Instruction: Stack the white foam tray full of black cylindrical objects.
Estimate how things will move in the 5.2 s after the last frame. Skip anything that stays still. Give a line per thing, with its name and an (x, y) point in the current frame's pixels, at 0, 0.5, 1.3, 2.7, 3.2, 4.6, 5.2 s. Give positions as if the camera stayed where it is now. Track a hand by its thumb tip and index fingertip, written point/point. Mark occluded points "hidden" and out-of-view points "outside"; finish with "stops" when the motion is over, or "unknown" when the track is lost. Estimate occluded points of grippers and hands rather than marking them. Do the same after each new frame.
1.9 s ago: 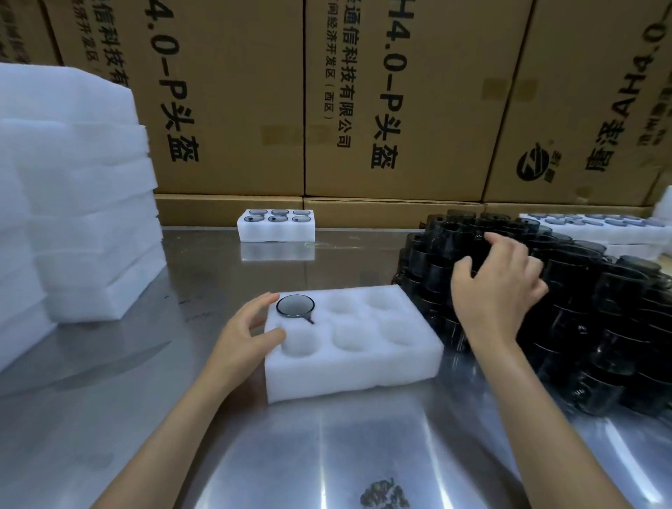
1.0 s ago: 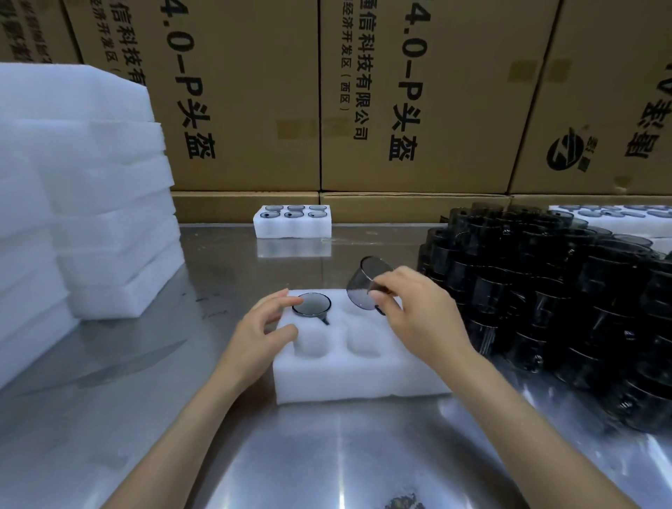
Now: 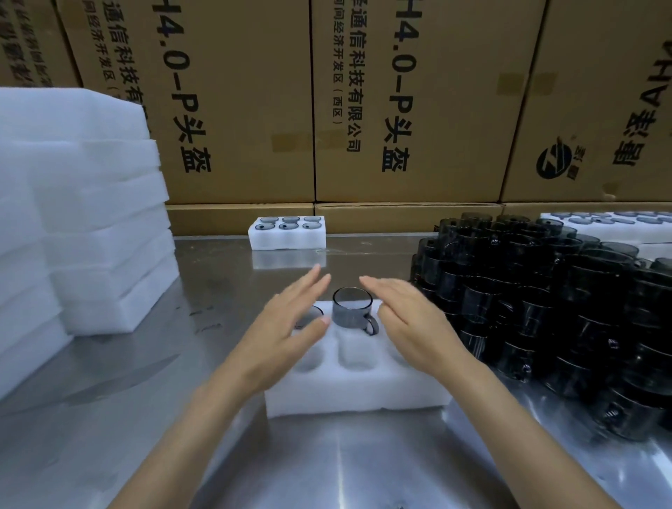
smoky black glass cup: hidden hidden (455, 235) (397, 308) hidden (395, 314) (395, 314)
smoky black glass cup: hidden hidden hidden hidden hidden (509, 235) (418, 337)
left hand: (332, 314)/(334, 271) (351, 351)/(353, 305) (294, 296)/(316, 289) (300, 305)/(321, 298) (385, 323)/(397, 281) (346, 323)/(374, 311) (353, 325)/(380, 311)
right hand: (384, 299)/(358, 272) (364, 328)/(343, 307) (444, 224)/(473, 236) (382, 303)/(414, 311) (399, 315)/(382, 285) (506, 232)/(512, 227) (424, 339)/(417, 340)

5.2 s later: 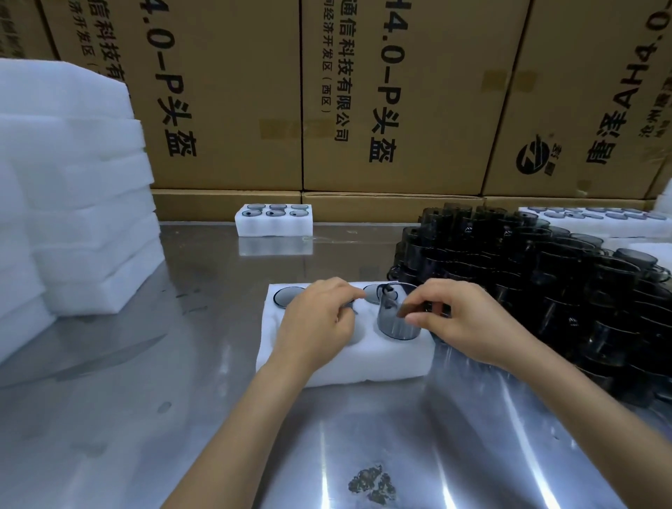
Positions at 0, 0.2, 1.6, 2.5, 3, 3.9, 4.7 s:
smoky black glass cup: (399, 312) (394, 316) (393, 328) stops
smoky black glass cup: hidden hidden (531, 243) (360, 318) (340, 316) (343, 329) (341, 328)
left hand: (339, 304)/(365, 291) (339, 308)/(368, 289) (352, 327)/(357, 311) (371, 346)/(339, 265) (358, 331)/(334, 276) (354, 352)/(335, 287) (339, 354)/(332, 315)
right hand: (405, 316)/(398, 317) (400, 327)/(395, 329) (518, 241)/(531, 219) (386, 316)/(371, 315) (341, 319)/(351, 321) (336, 337)/(330, 291) (445, 270)/(450, 243)

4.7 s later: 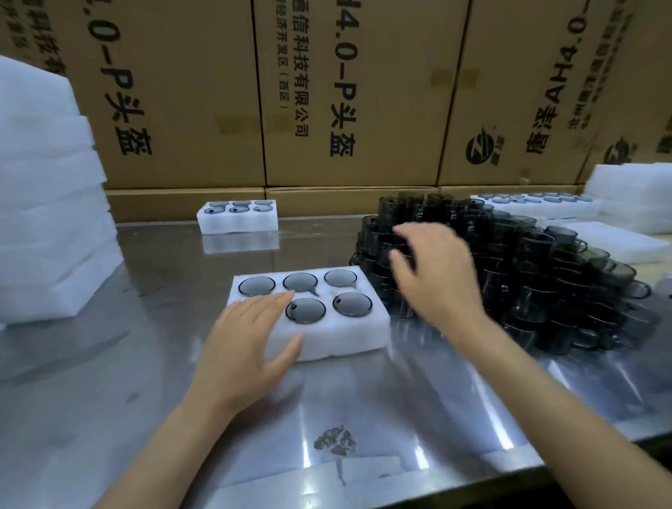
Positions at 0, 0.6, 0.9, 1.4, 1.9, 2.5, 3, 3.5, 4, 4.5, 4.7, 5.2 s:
white foam tray: (309, 314) (309, 314) (309, 314) (309, 314) (309, 314) (309, 314) (309, 314) (268, 304) (252, 247) (234, 179) (229, 186) (237, 193)
smoky black glass cup: (300, 282) (300, 282) (300, 282) (300, 282) (300, 282) (300, 282) (300, 282) (270, 273) (252, 225) (236, 165) (229, 173) (235, 181)
smoky black glass cup: (340, 278) (340, 278) (340, 278) (340, 278) (340, 278) (340, 278) (340, 278) (311, 273) (285, 226) (262, 167) (253, 171) (260, 182)
smoky black glass cup: (352, 304) (352, 304) (352, 304) (352, 304) (352, 304) (352, 304) (352, 304) (311, 295) (288, 241) (261, 174) (250, 177) (260, 187)
smoky black glass cup: (306, 311) (306, 311) (306, 311) (306, 311) (306, 311) (306, 311) (306, 311) (268, 299) (255, 242) (233, 173) (225, 180) (235, 187)
smoky black glass cup: (533, 252) (507, 245) (313, 273) (251, 300) (247, 309) (250, 316) (252, 316) (214, 296) (212, 240) (202, 169) (199, 180) (207, 185)
left hand: (300, 331)/(293, 298) (229, 288)/(236, 265) (205, 283)/(221, 260) (215, 283)/(241, 267) (208, 283)/(247, 282) (222, 311)/(244, 297) (251, 343)/(226, 294) (220, 297)/(220, 283) (193, 243)/(189, 246) (190, 233)/(195, 228) (197, 227)/(198, 227) (201, 234)/(207, 226)
right hand: (392, 249)/(396, 225) (499, 233)/(503, 231) (323, 282)/(319, 277) (253, 299)/(251, 297) (241, 317)/(239, 313) (251, 320)/(244, 286) (277, 316)/(275, 284) (321, 302)/(325, 291) (295, 246)/(295, 248) (265, 176)/(271, 182) (256, 179)/(261, 184) (262, 202)/(280, 193)

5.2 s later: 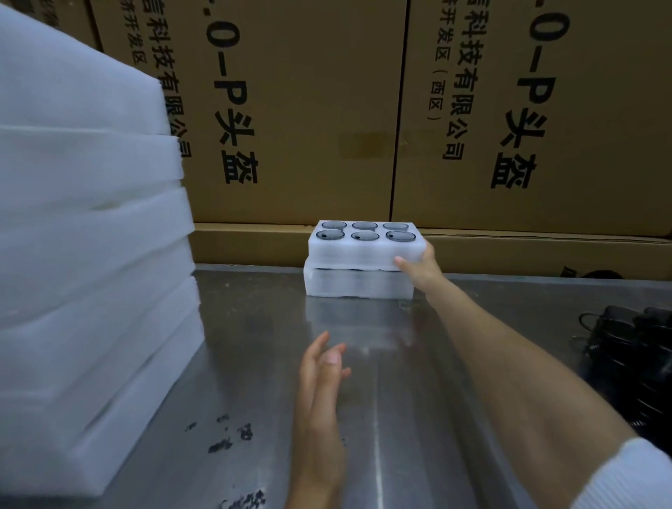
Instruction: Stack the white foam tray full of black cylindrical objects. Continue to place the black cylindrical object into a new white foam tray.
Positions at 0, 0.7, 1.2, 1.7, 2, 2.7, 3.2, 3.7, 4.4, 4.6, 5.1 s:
left hand: (331, 356)/(335, 326) (345, 355)/(345, 327) (343, 359)/(346, 324) (364, 383)/(379, 383) outside outside unknown
right hand: (396, 257)/(420, 242) (382, 275)/(412, 260) (386, 282)/(406, 275) (477, 418)/(459, 419) outside outside outside outside unknown

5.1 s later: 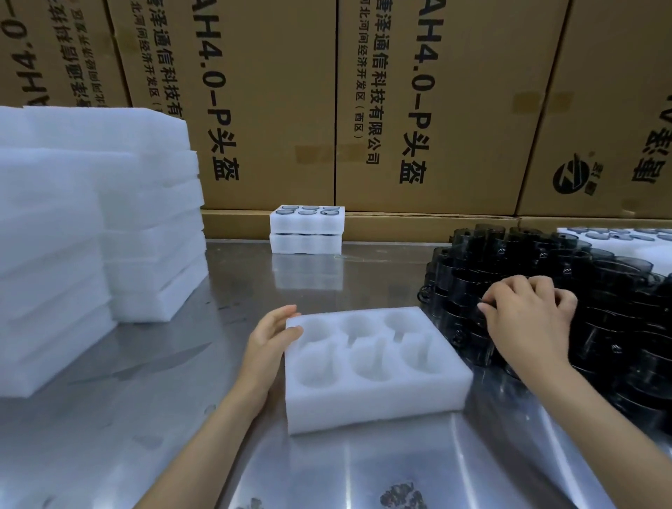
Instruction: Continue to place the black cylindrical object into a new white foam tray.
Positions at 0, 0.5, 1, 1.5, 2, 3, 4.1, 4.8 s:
white foam tray: (375, 367) (375, 367) (380, 366) (394, 359) (384, 365) stops
smoky black glass cup: (498, 304) (389, 292) (309, 318) (319, 319) (325, 321) stops
smoky black glass cup: hidden hidden hidden hidden hidden (471, 287) (376, 308) (374, 312)
left hand: (298, 331)/(298, 310) (309, 325)/(306, 307) (282, 310)/(315, 304) (316, 316)/(327, 316) (299, 302)/(313, 292) (320, 340)/(309, 300) stops
right hand: (481, 302)/(490, 302) (394, 262)/(387, 285) (296, 294)/(314, 312) (312, 303)/(322, 312) (326, 290)/(322, 294) (454, 270)/(473, 269) (365, 298)/(387, 303) (352, 308)/(375, 293)

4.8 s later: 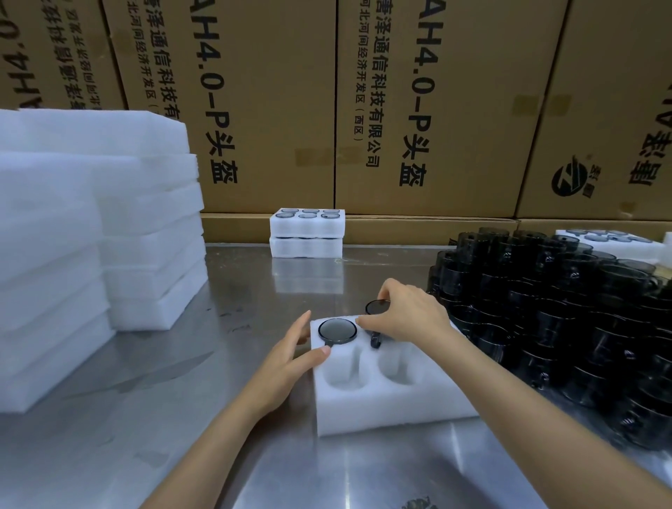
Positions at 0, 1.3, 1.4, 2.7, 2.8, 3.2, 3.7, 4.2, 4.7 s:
smoky black glass cup: hidden hidden hidden (421, 315) (416, 312) (425, 315) (428, 321) (426, 324) (422, 334)
left hand: (333, 349)/(313, 308) (373, 358)/(374, 331) (374, 358)/(374, 324) (456, 328)/(420, 289) (432, 311)/(403, 300) (394, 284)/(418, 313) (387, 319)/(395, 311) (391, 321)/(402, 304) (402, 333)/(411, 320)
right hand: (359, 315)/(382, 300) (401, 314)/(388, 311) (459, 283)/(449, 271) (409, 273)/(410, 296) (412, 268)/(403, 295) (419, 283)/(409, 300) (405, 308)/(411, 297) (405, 306)/(415, 283) (434, 340)/(415, 315)

